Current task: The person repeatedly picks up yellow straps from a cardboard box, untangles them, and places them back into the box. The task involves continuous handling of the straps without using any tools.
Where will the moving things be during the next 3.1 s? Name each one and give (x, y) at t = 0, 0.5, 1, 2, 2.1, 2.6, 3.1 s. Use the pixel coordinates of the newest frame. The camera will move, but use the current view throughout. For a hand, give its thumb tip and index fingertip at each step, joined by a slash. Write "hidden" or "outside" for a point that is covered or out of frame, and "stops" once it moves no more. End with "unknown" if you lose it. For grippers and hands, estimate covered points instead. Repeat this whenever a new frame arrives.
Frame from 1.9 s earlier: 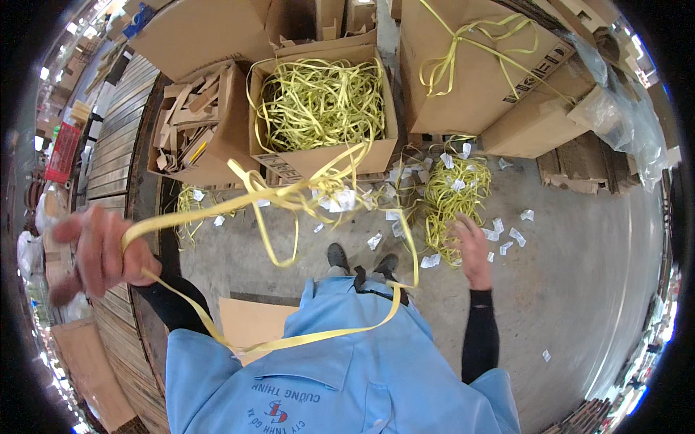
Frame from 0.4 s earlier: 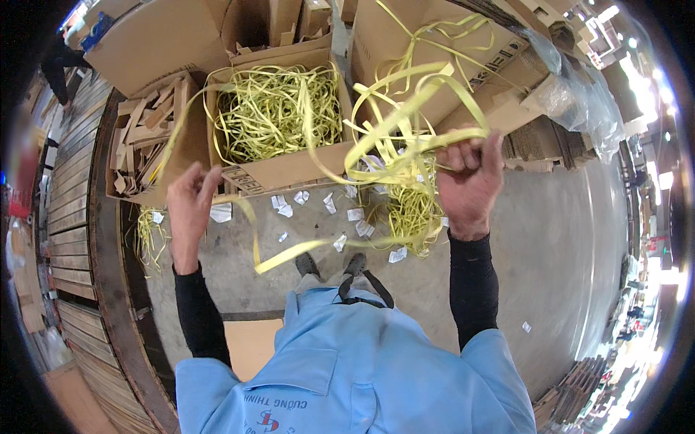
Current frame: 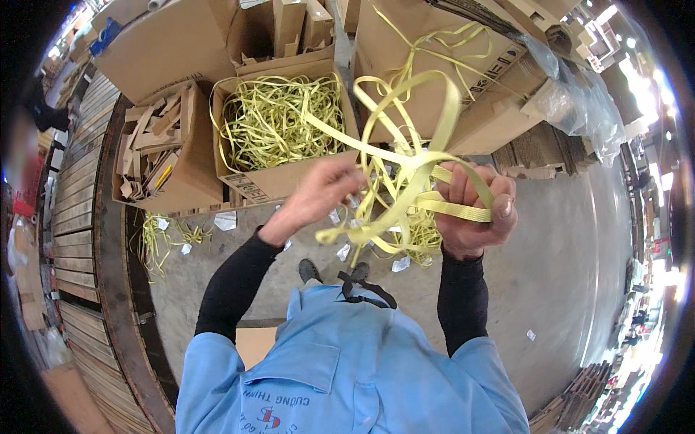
tangled bunch of yellow straps: (410, 174) (349, 196) (291, 203) (321, 142) (287, 190) (253, 303) (217, 266)
left hand: (360, 181)/(362, 187) (345, 219)/(351, 217) (286, 214)/(293, 214) (273, 177)/(264, 149) (304, 183)/(299, 148) unknown
right hand: (499, 204)/(479, 213) (370, 319)/(368, 304) (408, 246)/(394, 222) (342, 202)/(326, 160) (274, 212)/(285, 194) (316, 131)/(308, 105) (413, 335)/(379, 315)

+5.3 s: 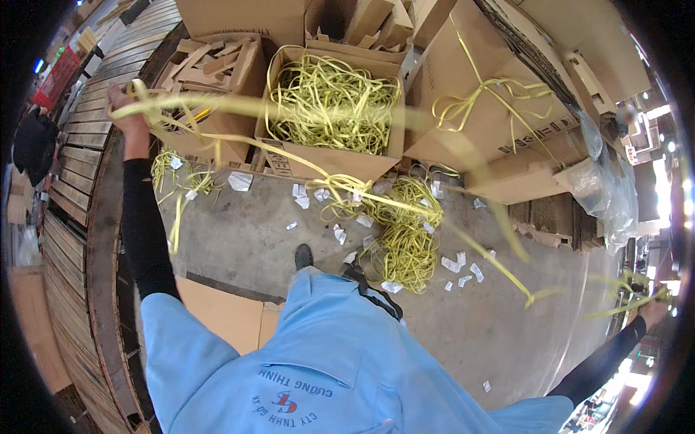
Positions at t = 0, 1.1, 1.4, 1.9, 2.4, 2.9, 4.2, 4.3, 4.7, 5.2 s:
tangled bunch of yellow straps: (342, 179) (389, 195) (385, 222) (386, 235) (371, 247) (363, 278) (353, 228) (353, 228) (403, 206) (395, 217)
left hand: (145, 89)/(153, 80) (390, 219)/(389, 191) (383, 247)/(394, 205) (358, 243)/(364, 226) (357, 231)/(366, 217) (346, 268)/(351, 255) (323, 172)/(333, 166) (322, 172)/(332, 164) (353, 159)/(345, 149) (331, 153)/(320, 149)

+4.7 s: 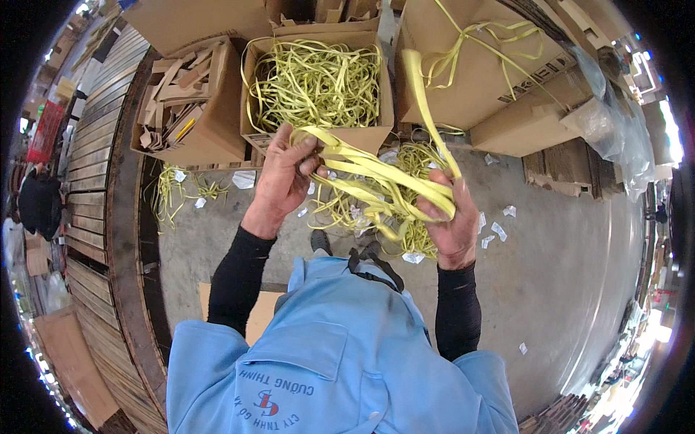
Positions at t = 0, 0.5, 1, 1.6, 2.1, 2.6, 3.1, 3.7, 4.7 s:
tangled bunch of yellow straps: (375, 179) (371, 192) (351, 159) (298, 160) (384, 155) (416, 167) (377, 163) (373, 206) (333, 240)
left hand: (314, 140)/(304, 132) (297, 138)/(287, 136) (336, 162)/(336, 126) (232, 156)/(240, 144) (147, 191)/(153, 189) (288, 180)/(271, 135) (309, 175)/(313, 164) (368, 231)/(366, 206) (328, 257)/(289, 246)
right hand: (453, 187)/(443, 165) (473, 225)/(472, 209) (382, 169)/(348, 169) (493, 185)/(481, 186) (593, 211)/(578, 208) (491, 176)/(472, 189) (476, 159)/(465, 161) (399, 202)/(391, 196) (358, 248)/(346, 235)

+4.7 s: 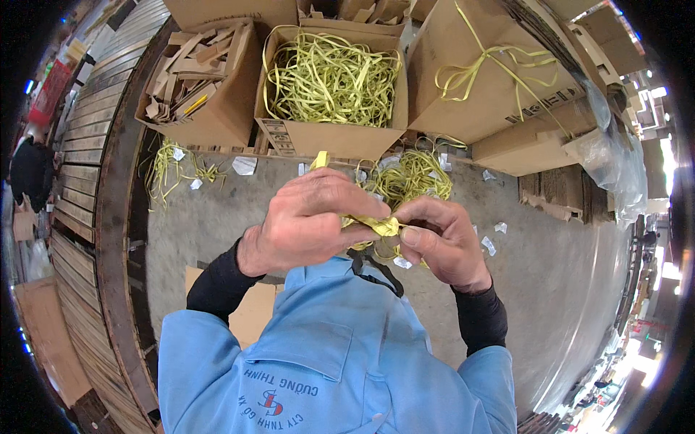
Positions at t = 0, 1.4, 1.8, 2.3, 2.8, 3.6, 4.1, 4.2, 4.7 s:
tangled bunch of yellow straps: (382, 226) (362, 260) (363, 249) (364, 257) (358, 288) (358, 282) (357, 278) (358, 277) (357, 289)
left hand: (374, 243)/(344, 226) (355, 269)/(349, 263) (356, 258)/(346, 254) (358, 272)/(364, 253) (351, 296)/(358, 278) (350, 292)/(338, 290) (350, 289)/(351, 279) (351, 290)/(352, 278) (352, 301)/(354, 285)
right hand: (404, 236)/(390, 223) (380, 273)/(386, 266) (386, 262)/(387, 251) (385, 272)/(387, 259) (379, 296)/(372, 282) (379, 298)/(372, 281) (378, 292)/(370, 278) (383, 290)/(376, 277) (385, 294)/(379, 281)

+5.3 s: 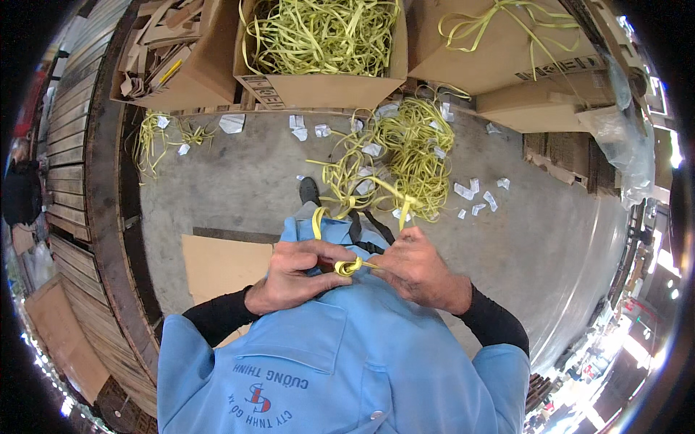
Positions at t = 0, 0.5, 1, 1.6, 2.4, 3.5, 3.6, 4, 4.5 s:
tangled bunch of yellow straps: (350, 267) (345, 261) (345, 236) (356, 208) (359, 188) (358, 203) (355, 211) (353, 203) (363, 210)
left hand: (344, 282)/(313, 279) (350, 278)/(307, 273) (347, 243)/(346, 227) (343, 214)/(348, 205) (338, 199)/(340, 195) (327, 190)/(324, 190) (332, 199)/(330, 197) (337, 201)/(336, 195) (342, 203)/(336, 202)
right hand: (377, 275)/(371, 263) (375, 270)/(368, 259) (362, 249)/(358, 218) (378, 212)/(371, 202) (382, 183)/(379, 171) (413, 222)/(394, 216) (407, 243)/(378, 224) (348, 229)/(362, 224) (384, 218)/(358, 231)

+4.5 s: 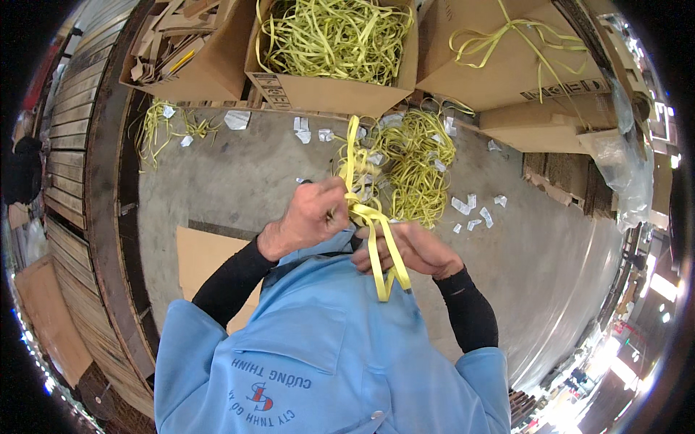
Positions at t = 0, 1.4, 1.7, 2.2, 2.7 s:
tangled bunch of yellow straps: (364, 215) (326, 163) (336, 160) (313, 156) (258, 222)
left hand: (344, 206)/(338, 204) (225, 141)/(226, 144) (197, 146)/(201, 137) (197, 124)/(193, 127) (145, 169)/(136, 176)
right hand: (385, 223)/(357, 236) (476, 205)/(460, 199) (581, 231)/(584, 232) (596, 287)/(599, 277) (523, 316)/(520, 296)

